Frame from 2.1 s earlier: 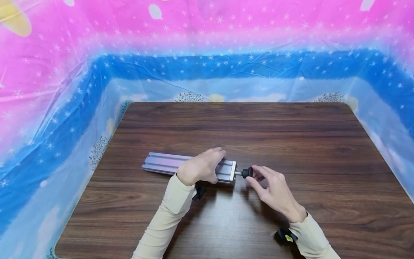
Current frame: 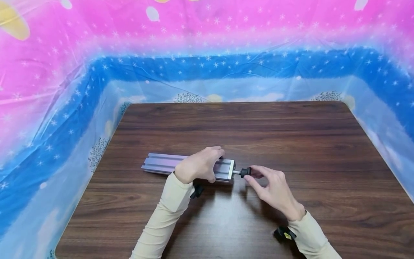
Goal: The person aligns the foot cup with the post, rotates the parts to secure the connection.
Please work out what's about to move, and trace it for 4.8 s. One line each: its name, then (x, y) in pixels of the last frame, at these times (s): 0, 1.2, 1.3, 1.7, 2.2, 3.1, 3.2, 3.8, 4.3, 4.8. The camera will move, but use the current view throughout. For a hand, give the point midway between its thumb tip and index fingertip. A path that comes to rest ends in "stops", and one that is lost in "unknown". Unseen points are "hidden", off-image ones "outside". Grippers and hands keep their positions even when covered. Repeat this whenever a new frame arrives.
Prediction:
right hand: (242, 171) (241, 172) (240, 172) (241, 172) (243, 176) (239, 174) (238, 174) (239, 177) (246, 179) (239, 177)

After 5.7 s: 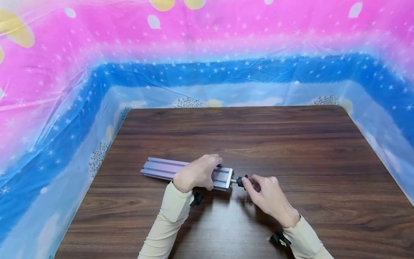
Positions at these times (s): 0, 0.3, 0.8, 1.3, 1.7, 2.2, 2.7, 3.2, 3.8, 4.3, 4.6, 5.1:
right hand: (240, 182) (242, 183) (238, 178) (238, 178) (238, 179) (242, 180) (237, 176) stops

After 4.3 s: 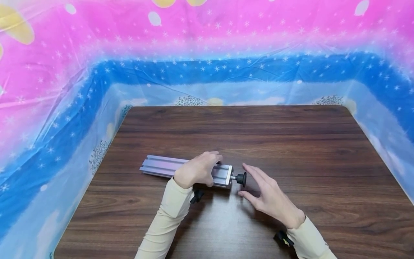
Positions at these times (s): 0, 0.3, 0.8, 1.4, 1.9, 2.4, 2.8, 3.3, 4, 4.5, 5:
right hand: (236, 176) (238, 176) (237, 175) (240, 180) (235, 178) (236, 175) (237, 179) (244, 181) (235, 177) (235, 177) (243, 180)

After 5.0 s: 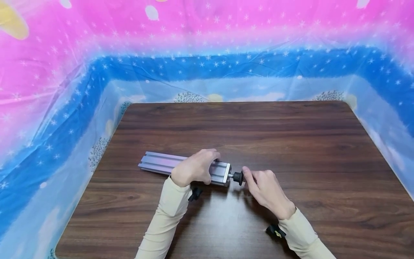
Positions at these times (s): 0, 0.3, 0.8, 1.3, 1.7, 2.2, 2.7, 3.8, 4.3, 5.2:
right hand: (242, 177) (231, 173) (234, 175) (235, 173) (237, 175) (233, 176) stops

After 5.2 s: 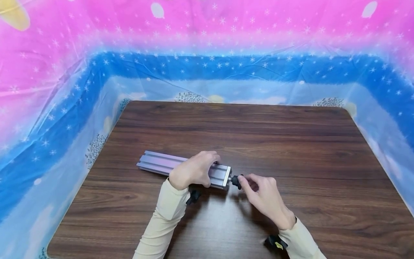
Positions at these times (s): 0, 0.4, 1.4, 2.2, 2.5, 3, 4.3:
black foot cup with threaded stem: (235, 181) (236, 178) (238, 172) stops
right hand: (235, 179) (237, 178) (237, 170) (242, 172) (236, 172) (237, 170) (234, 174)

